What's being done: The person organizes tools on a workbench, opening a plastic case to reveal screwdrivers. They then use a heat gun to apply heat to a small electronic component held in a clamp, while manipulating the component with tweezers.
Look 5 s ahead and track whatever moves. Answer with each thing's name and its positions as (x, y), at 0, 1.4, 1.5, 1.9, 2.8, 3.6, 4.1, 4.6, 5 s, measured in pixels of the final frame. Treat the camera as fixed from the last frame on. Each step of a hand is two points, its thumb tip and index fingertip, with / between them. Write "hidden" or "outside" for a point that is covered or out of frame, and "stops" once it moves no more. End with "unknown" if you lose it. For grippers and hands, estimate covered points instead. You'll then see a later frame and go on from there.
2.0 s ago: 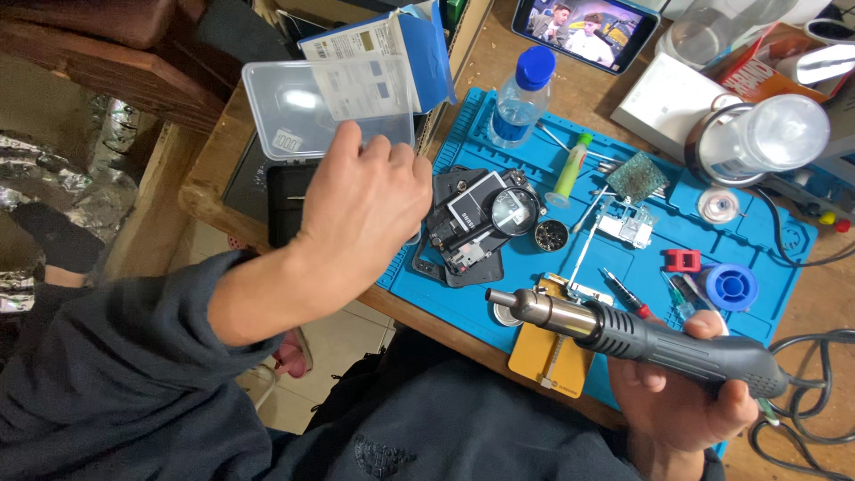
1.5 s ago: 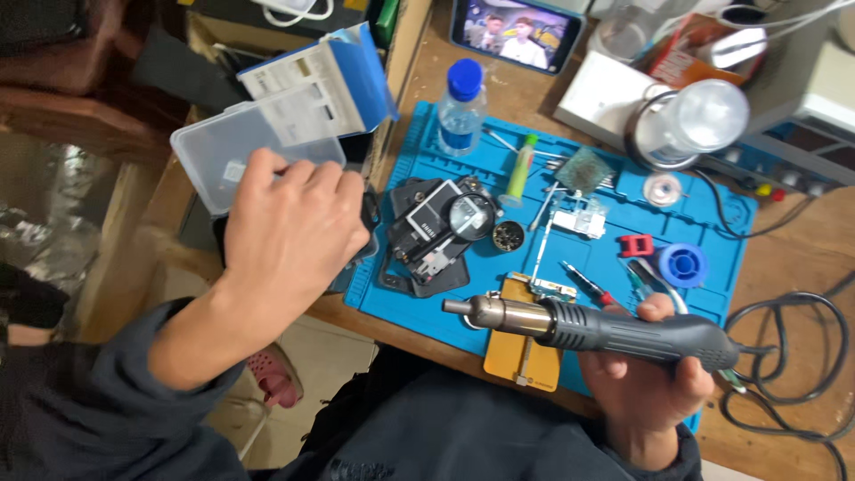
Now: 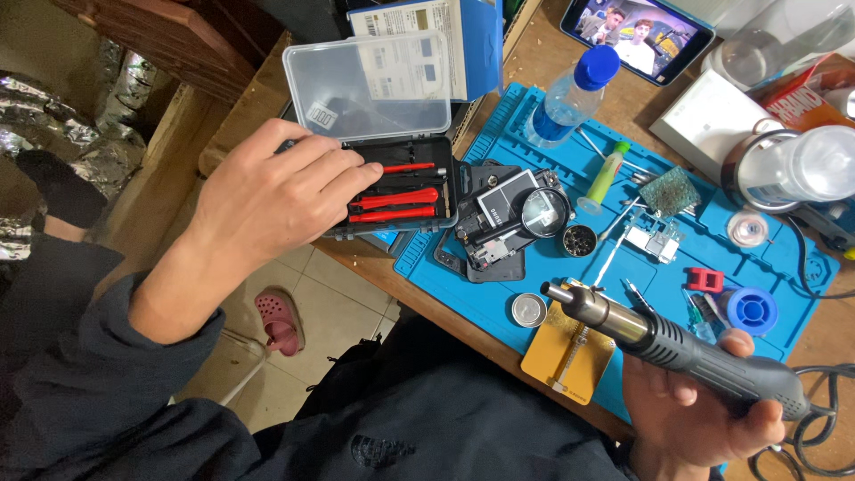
black heat gun: (681, 353) (670, 349) (673, 348) (673, 349) (669, 347) (670, 352) (658, 350) (672, 354) (661, 354)
plastic tool case with clear lid: (374, 144) (376, 140) (377, 139) (374, 141) (390, 140) (385, 142) (401, 142) (404, 158) (404, 158)
black curved tweezers: hidden hidden hidden hidden hidden hidden hidden (412, 108) (243, 73)
left hand: (353, 158)/(370, 169) (347, 153)/(344, 166) (351, 135)/(342, 171) (379, 180)/(349, 164) (433, 182)/(428, 153) (432, 164)/(426, 158) (456, 160)/(430, 159) (465, 136)/(456, 135) (259, 14)/outside
right hand: (775, 410)/(736, 347) (764, 402)/(720, 344) (768, 403)/(719, 340) (767, 405)/(721, 343) (766, 400)/(718, 340) (769, 403)/(721, 347) (761, 401)/(712, 348) (772, 407)/(722, 353) (766, 409)/(713, 353)

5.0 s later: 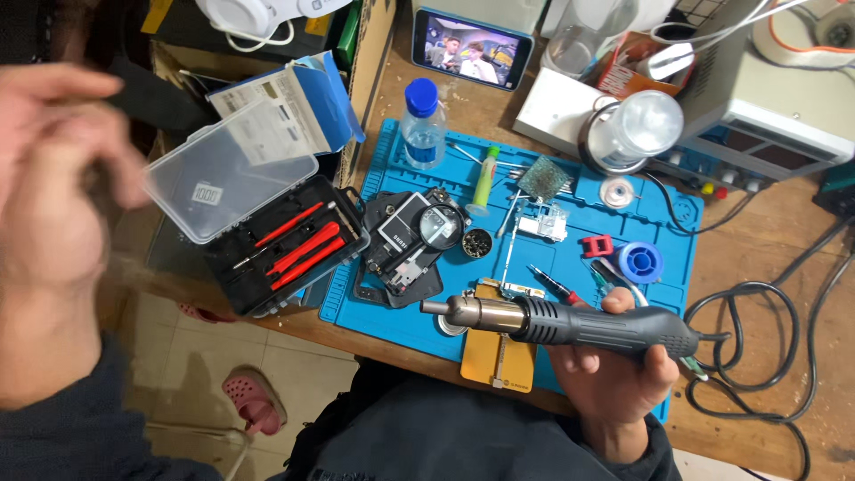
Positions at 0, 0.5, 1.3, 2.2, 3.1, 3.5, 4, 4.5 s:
black heat gun: (568, 325) (568, 321) (572, 319) (589, 324) (578, 322) (586, 319) (584, 320) (630, 332)
plastic tool case with clear lid: (256, 214) (262, 209) (264, 234) (255, 225) (305, 242) stops
blue and white cardboard box: (287, 114) (287, 114) (287, 114) (287, 114) (310, 146) (236, 183) (234, 206) (239, 209)
black curved tweezers: (96, 180) (109, 166) hidden hidden hidden hidden hidden hidden
left hand: (94, 126)/(108, 86) (154, 154)/(157, 154) (243, 303)/(194, 261) (240, 272)/(267, 205) (311, 169)/(294, 103) (238, 214)/(215, 182) (259, 264)/(233, 193) (476, 357)/(486, 346)
right hand: (657, 347)/(608, 310) (659, 345)/(611, 304) (659, 343)/(612, 305) (682, 358)/(636, 316) (673, 357)/(631, 313) (678, 357)/(634, 309) (679, 361)/(633, 311) (726, 381)/(683, 332)

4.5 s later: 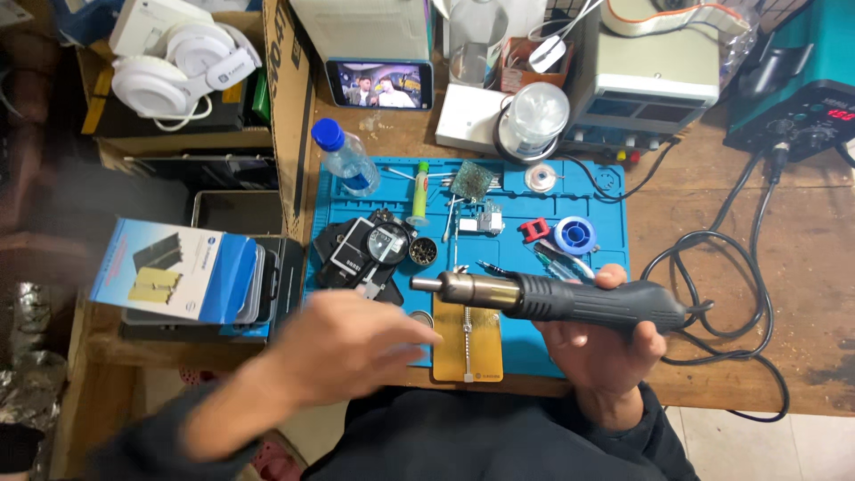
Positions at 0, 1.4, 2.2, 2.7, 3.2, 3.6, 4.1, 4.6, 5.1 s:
black heat gun: (558, 299) (650, 272) (651, 282) (638, 284) (627, 291) (634, 301) (629, 301) stops
smartphone playing a video: (379, 84) (379, 84) (379, 84) (379, 84) (379, 84) (386, 87) (385, 90) (385, 100) (393, 98)
black curved tweezers: hidden (394, 349) (384, 337) stops
left hand: (421, 353)/(429, 342) (424, 338)/(428, 339) (408, 325)/(410, 315) (305, 255)/(319, 247) (306, 70)/(323, 40) (332, 99)/(344, 51) (340, 103)/(347, 67) (340, 106)/(354, 89) (356, 138)/(358, 72)
right hand: (646, 323)/(603, 288) (704, 326)/(715, 272) (708, 338)/(711, 276) (692, 329)/(698, 274) (683, 332)/(684, 285) (691, 341)/(694, 298) (692, 343)/(696, 298) (691, 342)/(690, 298) (695, 341)/(690, 302)

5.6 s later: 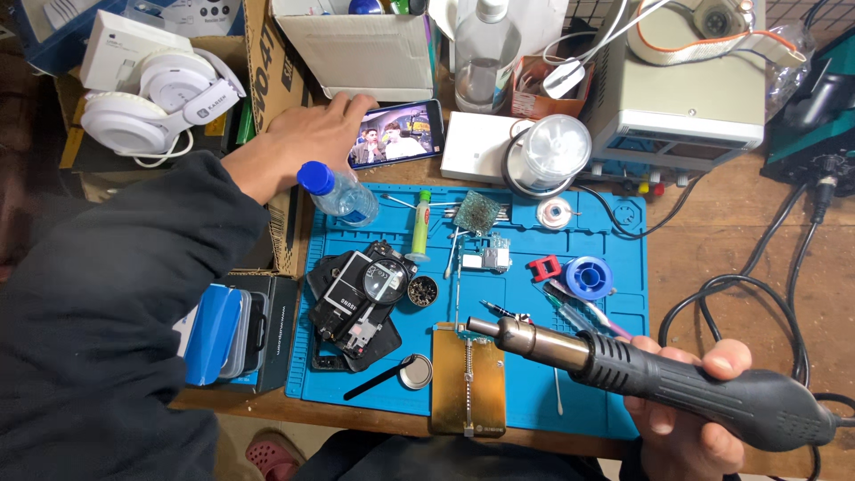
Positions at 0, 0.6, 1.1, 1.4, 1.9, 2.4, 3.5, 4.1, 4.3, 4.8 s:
black heat gun: (641, 374) (638, 372) (637, 370) (634, 373) (632, 373) (631, 374) (632, 363) (634, 359) (634, 361) (646, 352)
smartphone playing a video: (393, 134) (391, 132) (392, 130) (394, 123) (392, 125) (388, 137) (384, 103) (379, 100) stops
left hand: (360, 185)/(371, 104) (364, 180)/(370, 104) (363, 174)/(367, 99) (355, 162)/(363, 87) (356, 167)/(362, 90) (371, 109)/(353, 127) (348, 71)/(348, 80) (337, 64)/(340, 75) (346, 67)/(337, 79) (237, 188)/(252, 198)
right hand: (713, 430)/(711, 375) (713, 429)/(710, 374) (712, 430)/(709, 374) (712, 432)/(706, 379) (710, 434)/(706, 382) (712, 433)/(705, 380) (709, 425)/(702, 366) (709, 422)/(703, 361) (712, 421)/(703, 362) (698, 404)/(713, 352)

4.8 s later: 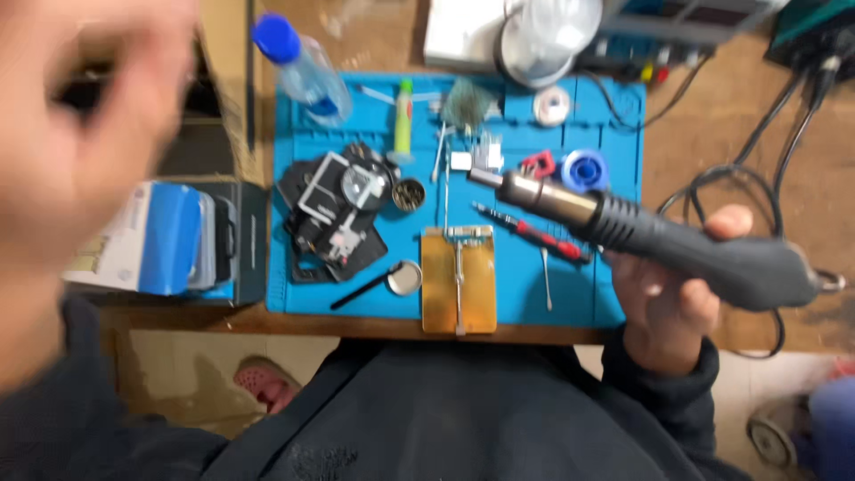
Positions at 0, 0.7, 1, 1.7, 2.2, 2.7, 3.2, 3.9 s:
black heat gun: (644, 235) (739, 230) (772, 249) (714, 229) (702, 203) (658, 208) (630, 192) (643, 173)
black curved tweezers: (366, 286) (369, 281) (367, 278) (435, 296) (448, 324) (453, 322) (448, 316) (444, 327)
left hand: (168, 26)/(191, 48) (382, 279)/(369, 266) (379, 271)/(364, 273) (446, 298)/(448, 284) (468, 335)/(455, 308) (472, 330)/(470, 302) (459, 318)/(455, 308) (465, 333)/(459, 320)
right hand: (694, 279)/(711, 230) (803, 317)/(753, 318) (852, 343)/(790, 314) (821, 312)/(805, 238) (792, 275)/(737, 246) (741, 273)/(765, 215) (711, 236)/(698, 192) (690, 227)/(703, 154)

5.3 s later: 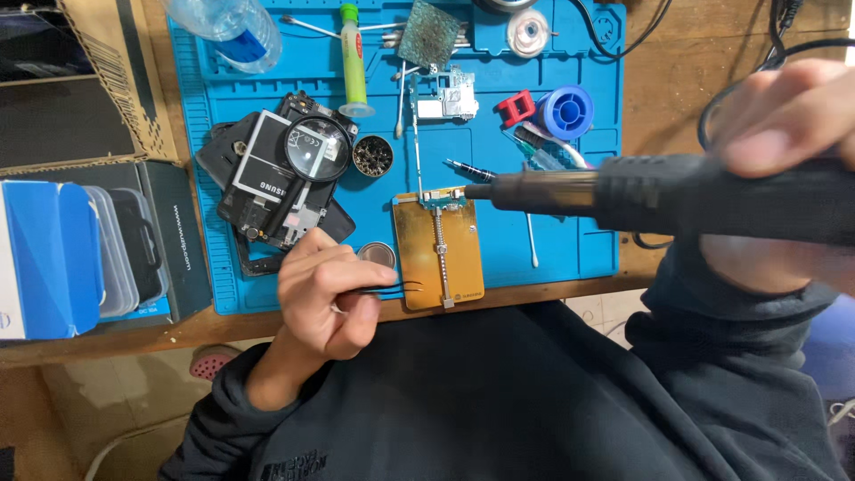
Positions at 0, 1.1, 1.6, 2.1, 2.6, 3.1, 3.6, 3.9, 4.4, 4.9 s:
black heat gun: (681, 195) outside (822, 146) (753, 166) (650, 188) (614, 196) (611, 202) (605, 207) (614, 209) (610, 202)
black curved tweezers: (377, 289) (327, 301) (351, 280) (354, 282) (365, 266) (366, 252) (375, 241) (382, 235) (424, 253) (435, 243)
left hand: (367, 285)/(387, 275) (341, 291)/(348, 282) (357, 278)/(358, 266) (355, 275)/(362, 269) (369, 265)/(375, 249) (369, 255)/(375, 238) (385, 247)/(386, 226) (388, 239)/(390, 227) (420, 257)/(411, 248) (408, 232)/(422, 238)
right hand: outside/(793, 139) outside unknown

